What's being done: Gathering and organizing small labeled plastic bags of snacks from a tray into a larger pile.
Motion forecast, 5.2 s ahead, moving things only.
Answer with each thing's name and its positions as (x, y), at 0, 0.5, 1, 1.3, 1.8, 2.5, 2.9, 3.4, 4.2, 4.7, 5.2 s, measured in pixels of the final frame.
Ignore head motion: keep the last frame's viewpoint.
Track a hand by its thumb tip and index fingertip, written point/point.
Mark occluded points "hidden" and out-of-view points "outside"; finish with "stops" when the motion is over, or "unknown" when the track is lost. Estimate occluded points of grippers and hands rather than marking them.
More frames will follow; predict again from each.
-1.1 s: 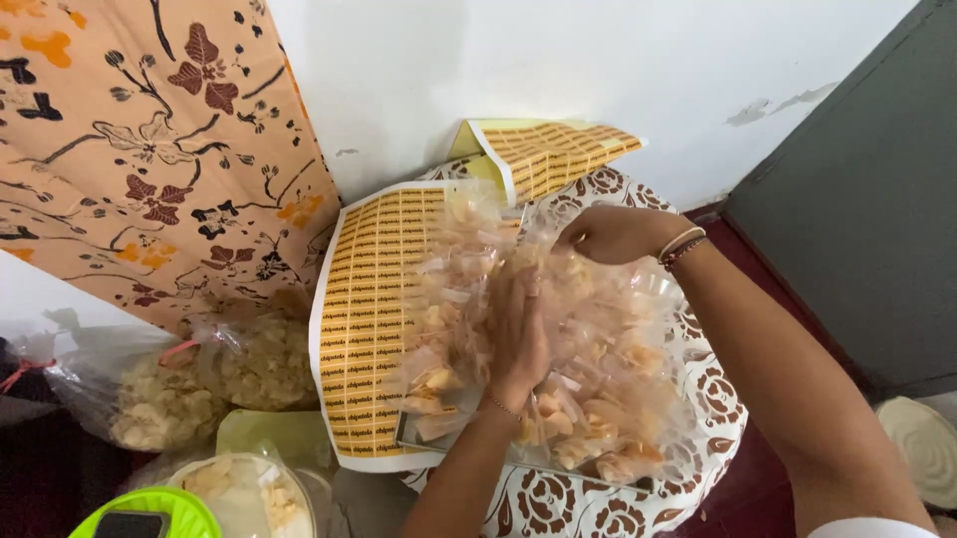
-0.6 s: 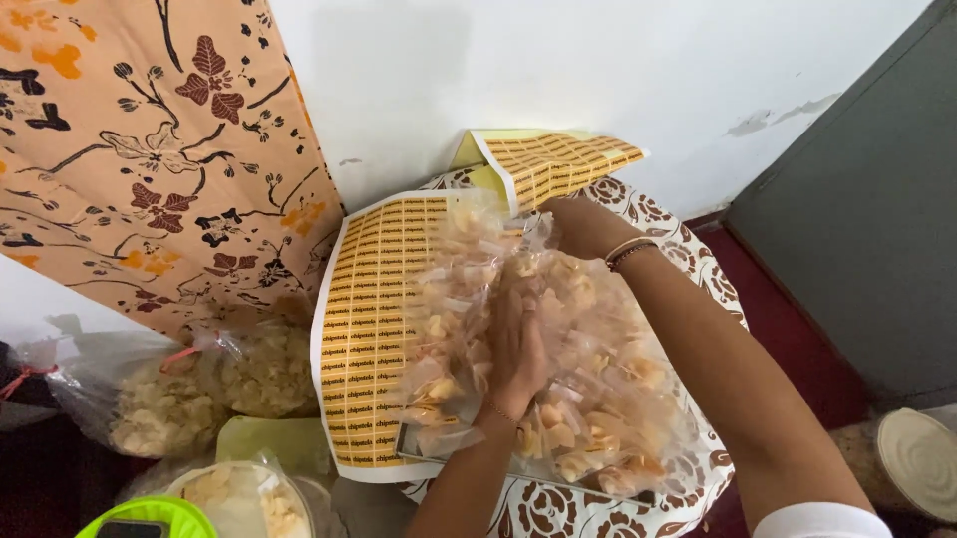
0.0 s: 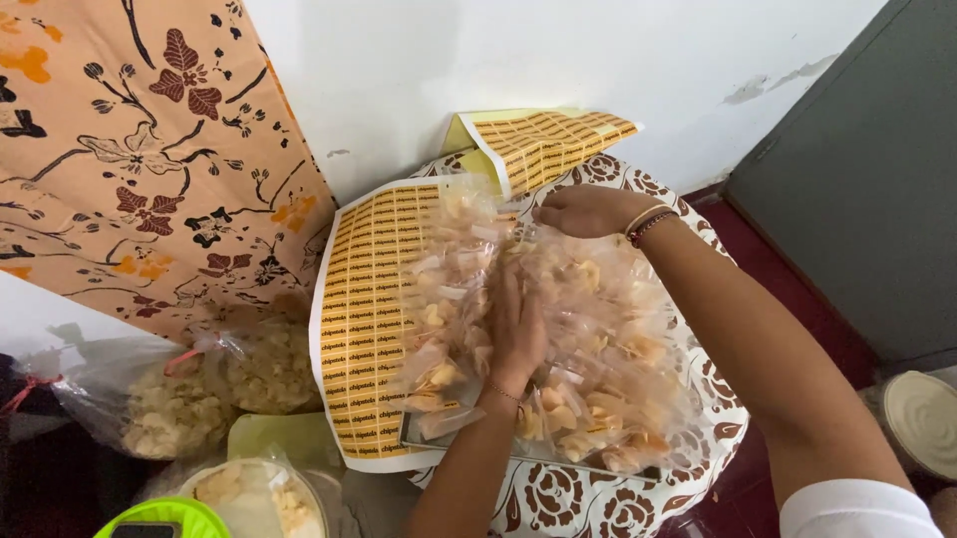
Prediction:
small labeled snack bag: (446, 421) (446, 421) (446, 421) (446, 421) (446, 421) (446, 421) (446, 421) (446, 421) (528, 419) (530, 428) (542, 435)
left hand: (534, 282)/(526, 251) (543, 287)/(525, 262) (519, 274)/(505, 249) (524, 255)/(533, 246) (508, 299)/(512, 253) (593, 504)/(550, 433) (618, 497)/(559, 416) (479, 494)/(406, 461) (519, 430)/(491, 399) (514, 445)/(508, 419) (513, 443)/(517, 413)
right hand: (534, 214)/(546, 222) (540, 289)/(529, 226) (543, 290)/(530, 242) (544, 300)/(528, 241) (546, 298)/(529, 244) (542, 299)/(517, 234) (526, 277)/(512, 209) (529, 359)/(512, 339) (528, 504)/(531, 501) (544, 482)/(555, 474) (558, 516)/(560, 510)

